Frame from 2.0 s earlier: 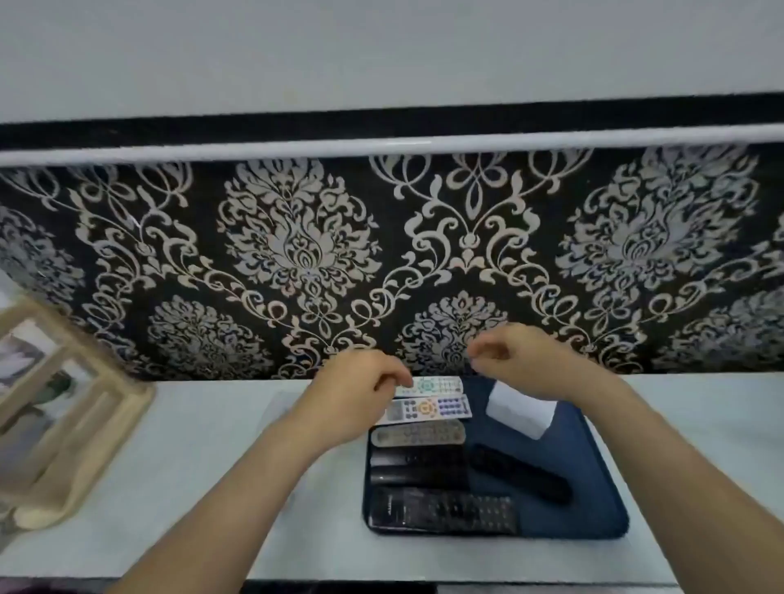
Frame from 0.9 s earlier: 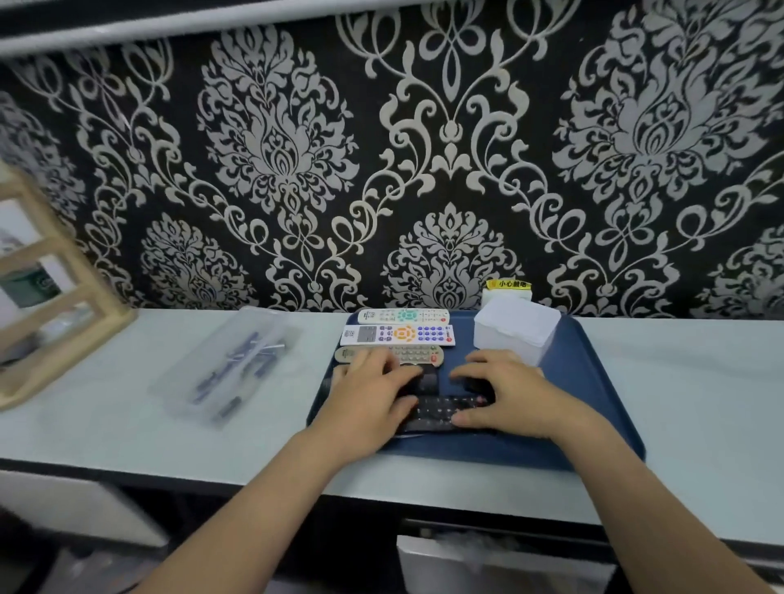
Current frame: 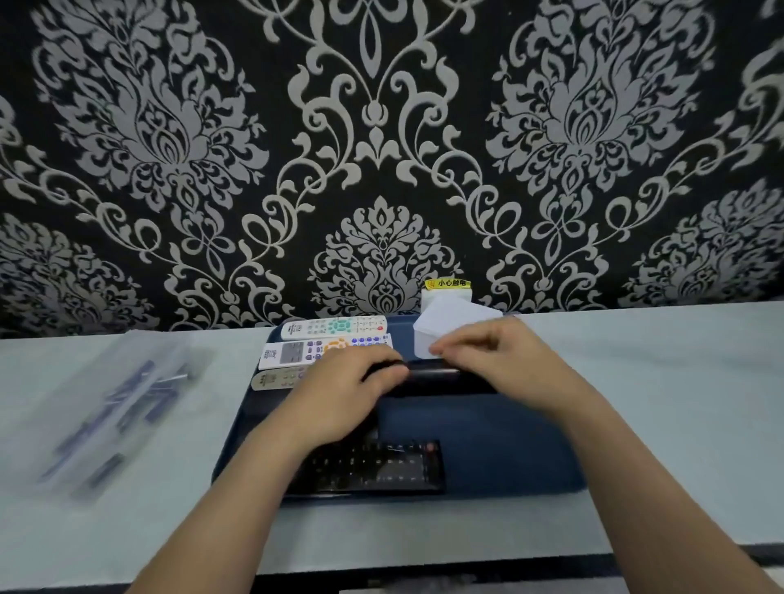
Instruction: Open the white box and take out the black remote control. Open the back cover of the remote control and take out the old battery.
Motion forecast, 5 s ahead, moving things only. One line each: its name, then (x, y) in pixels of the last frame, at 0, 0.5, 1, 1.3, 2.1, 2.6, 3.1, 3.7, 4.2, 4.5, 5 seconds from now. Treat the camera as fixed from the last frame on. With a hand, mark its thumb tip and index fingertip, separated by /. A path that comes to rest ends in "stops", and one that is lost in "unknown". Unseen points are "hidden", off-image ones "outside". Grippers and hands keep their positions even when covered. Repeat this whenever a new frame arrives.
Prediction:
white lidded box: (451, 326) (433, 331) (421, 319) (430, 330) (431, 336) (453, 335) (469, 356) (457, 355) (467, 344) stops
slim black remote control: (443, 380) (418, 415) (434, 422) (434, 422) (434, 422) (434, 422) (434, 422) (434, 422) (435, 418) (411, 377) (421, 337)
left hand: (405, 366)/(402, 379) (392, 380)/(372, 401) (418, 319)/(386, 288) (425, 343)/(400, 284) (432, 354)/(423, 277) (451, 377)/(431, 296) (444, 357)/(427, 321) (446, 364)/(441, 313) (432, 426)/(431, 391) (400, 382)/(400, 347) (388, 340)/(399, 324)
right hand: (442, 351)/(425, 351) (427, 343)/(434, 304) (425, 312)/(417, 303) (433, 317)/(422, 304) (453, 299)/(438, 316) (484, 299)/(480, 309) (502, 344)/(489, 333) (476, 339)/(484, 312) (425, 366)/(420, 365) (430, 382)/(413, 363) (460, 313)/(445, 309)

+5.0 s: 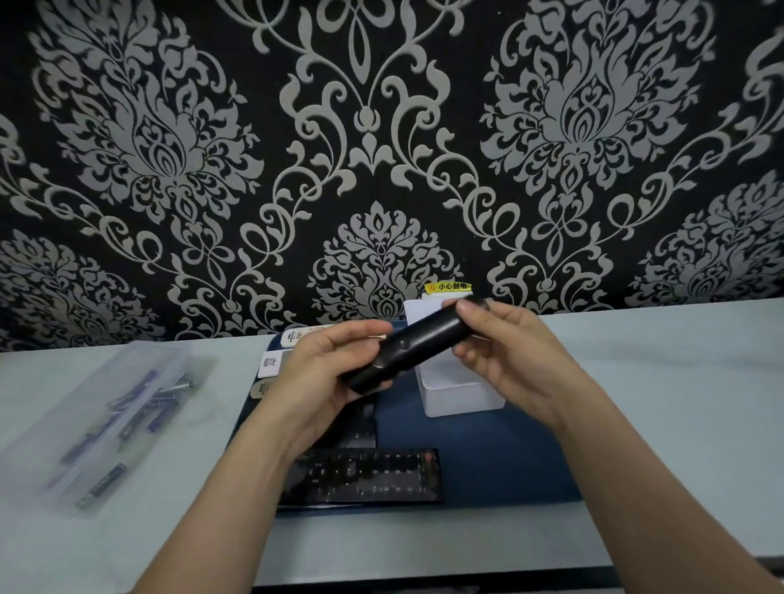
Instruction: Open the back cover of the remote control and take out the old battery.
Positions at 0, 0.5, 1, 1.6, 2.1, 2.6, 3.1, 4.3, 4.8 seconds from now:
slim black remote control: (414, 344) (409, 313) (413, 308) (375, 312) (351, 308) (399, 319) (387, 352) (454, 334) (440, 330)
left hand: (381, 348)/(393, 331) (401, 322)/(421, 346) (410, 336)/(416, 315) (368, 308)/(394, 320) (339, 306)/(371, 309) (369, 329)/(375, 330) (393, 346)/(410, 339) (389, 350)/(388, 360) (442, 381)/(425, 343)
right hand: (453, 319)/(439, 315) (400, 318)/(382, 339) (409, 307)/(382, 314) (368, 322)/(350, 339) (357, 337)/(336, 339) (414, 288)/(405, 302) (385, 318)/(374, 316) (451, 291)/(437, 297) (446, 283)/(413, 315)

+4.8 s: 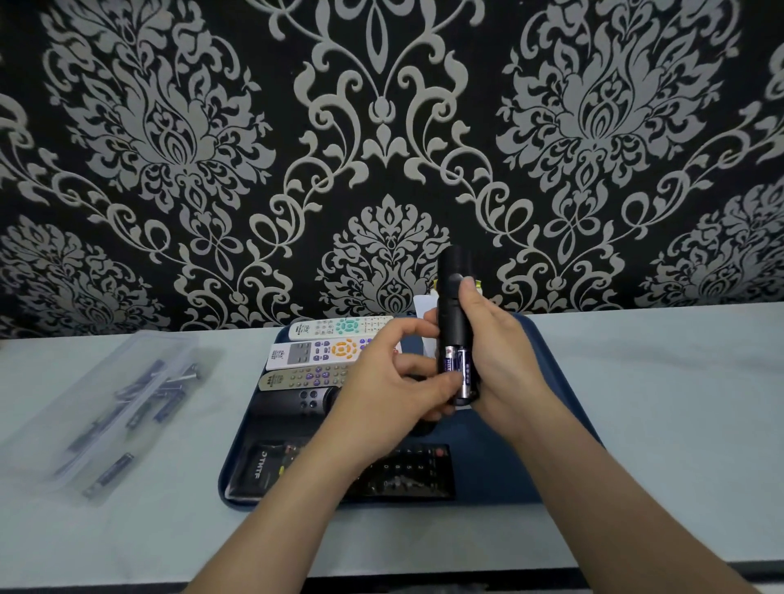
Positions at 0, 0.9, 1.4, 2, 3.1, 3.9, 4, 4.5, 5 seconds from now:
slim black remote control: (457, 325) (383, 331) (393, 335) (394, 338) (399, 330) (392, 369) (390, 369) (393, 322) (392, 337)
blue AAA battery: (450, 366) (426, 339) (413, 313) (417, 314) (430, 311) (328, 329) (327, 329) (322, 325) (318, 320)
blue AAA battery: (464, 371) (427, 347) (422, 318) (426, 320) hidden (410, 313) (408, 314) (441, 318) (443, 343)
left hand: (457, 376)/(440, 337) (423, 353)/(428, 306) (407, 334)/(409, 288) (409, 333)/(407, 292) (417, 327)/(426, 302) (341, 309)/(348, 294) (372, 310)/(374, 318) (366, 310)/(372, 322) (371, 313)/(367, 318)
right hand: (462, 277)/(427, 309) (426, 325)/(406, 319) (418, 301)/(402, 301) (420, 304)/(399, 305) (430, 311)/(406, 311) (404, 308)/(385, 307) (402, 309)/(387, 309) (437, 305)/(444, 290) (436, 333)/(439, 329)

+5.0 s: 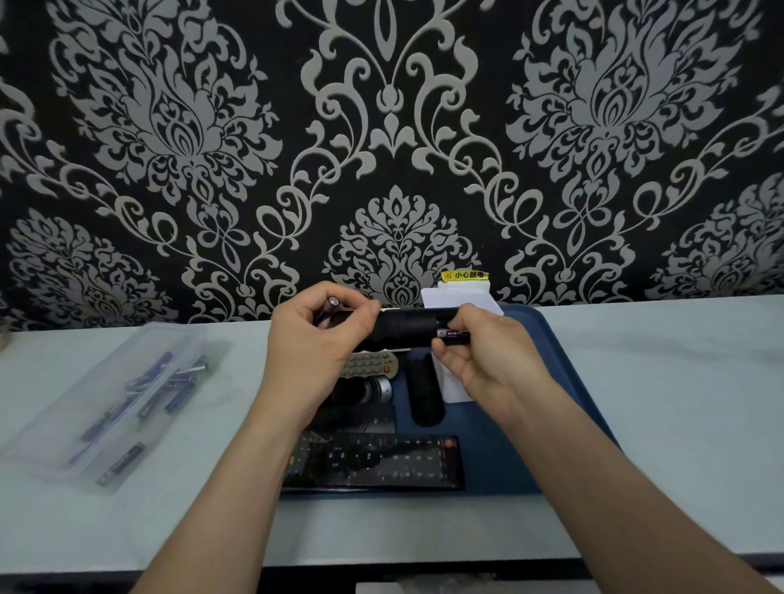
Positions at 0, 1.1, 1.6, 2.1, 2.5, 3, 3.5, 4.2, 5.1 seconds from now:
slim black remote control: (402, 328) (427, 343) (428, 332) (429, 317) (412, 331) (412, 329) (420, 324) (412, 339) (425, 330)
blue AAA battery: (327, 311) (373, 316) (360, 311) (359, 318) (359, 324) hidden hidden (360, 332) (387, 346)
blue AAA battery: (453, 334) hidden hidden hidden hidden hidden hidden hidden (395, 325)
left hand: (380, 304)/(377, 308) (422, 293)/(419, 289) (409, 288)/(412, 291) (396, 289)/(386, 312) (374, 309)/(363, 317) (383, 324)/(372, 328) (383, 299)/(376, 321) (375, 317)/(368, 322) (399, 319)/(406, 328)
right hand: (445, 324)/(449, 320) (412, 300)/(390, 286) (412, 302)/(401, 263) (413, 305)/(397, 263) (396, 322)/(377, 280) (392, 322)/(380, 279) (401, 320)/(389, 278) (398, 334)/(379, 293) (394, 323)/(395, 269)

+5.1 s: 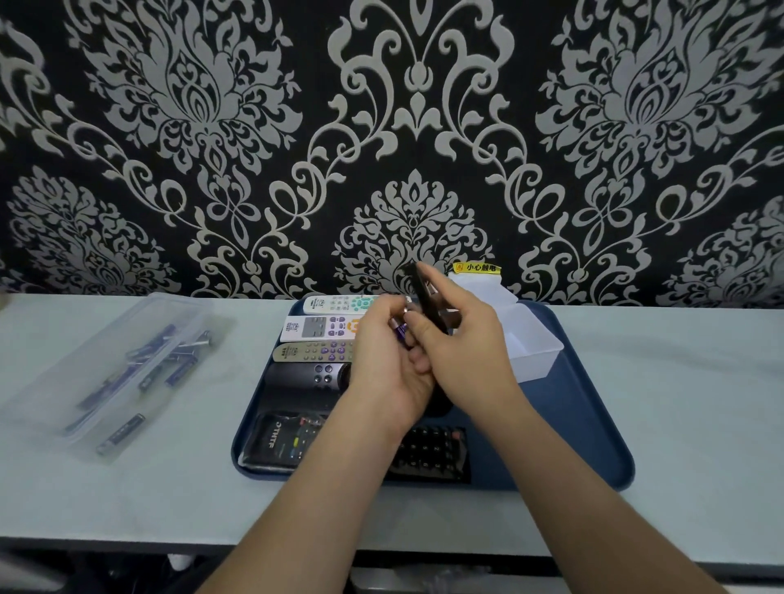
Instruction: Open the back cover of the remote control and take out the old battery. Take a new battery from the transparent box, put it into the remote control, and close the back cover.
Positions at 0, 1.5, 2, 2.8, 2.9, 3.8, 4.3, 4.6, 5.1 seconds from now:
slim black remote control: (441, 318) (440, 331) (315, 365) (277, 343) (279, 338) (280, 333) (281, 344) (277, 346) (289, 345)
transparent battery box: (124, 374) (124, 374) (118, 367) (158, 365) (162, 364) (167, 372) (174, 362) stops
blue AAA battery: (401, 332) hidden (507, 342) stops
blue AAA battery: (410, 311) hidden (513, 342) stops
left hand: (415, 306)/(422, 315) (365, 313)/(384, 291) (183, 359)/(137, 334) (232, 355)/(194, 320) (229, 364)/(195, 319) (112, 346)/(128, 310) (191, 363)/(228, 350) (189, 352)/(217, 343) (208, 340)/(219, 339)
right hand: (410, 310)/(415, 254) (418, 270)/(403, 296) (274, 337)/(268, 331) (227, 318)/(242, 326) (229, 318)/(244, 325) (246, 339)/(248, 325) (244, 336)/(243, 331) (246, 338)/(241, 331) (240, 315)/(247, 327)

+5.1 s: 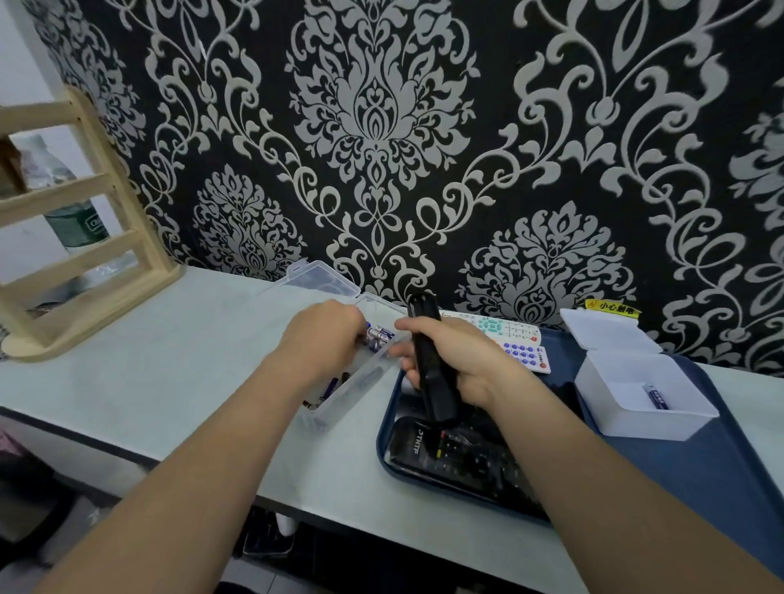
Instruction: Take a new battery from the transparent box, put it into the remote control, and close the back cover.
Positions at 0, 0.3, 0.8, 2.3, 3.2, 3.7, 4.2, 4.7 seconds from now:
slim black remote control: (432, 358) (482, 353) (525, 371) (551, 367) (529, 384) (528, 382) (542, 391) (525, 395)
blue AAA battery: hidden (421, 292) (473, 303) (516, 349) (517, 331) (509, 316) (526, 333) (505, 341)
blue AAA battery: hidden hidden (484, 335) (455, 330) hidden hidden (455, 321) (452, 323)
left hand: (354, 338)/(360, 337) (436, 310)/(438, 301) (483, 316)/(480, 297) (521, 324)/(518, 325) (517, 313)/(520, 303) (526, 317)/(520, 331) (479, 337)/(489, 306) (462, 293)/(484, 311)
right hand: (395, 322)/(395, 333) (435, 321)/(434, 323) (478, 340)/(482, 333) (515, 316)/(502, 315) (539, 296)/(484, 331) (537, 297)/(496, 314) (510, 336)/(506, 334) (504, 334)/(485, 350)

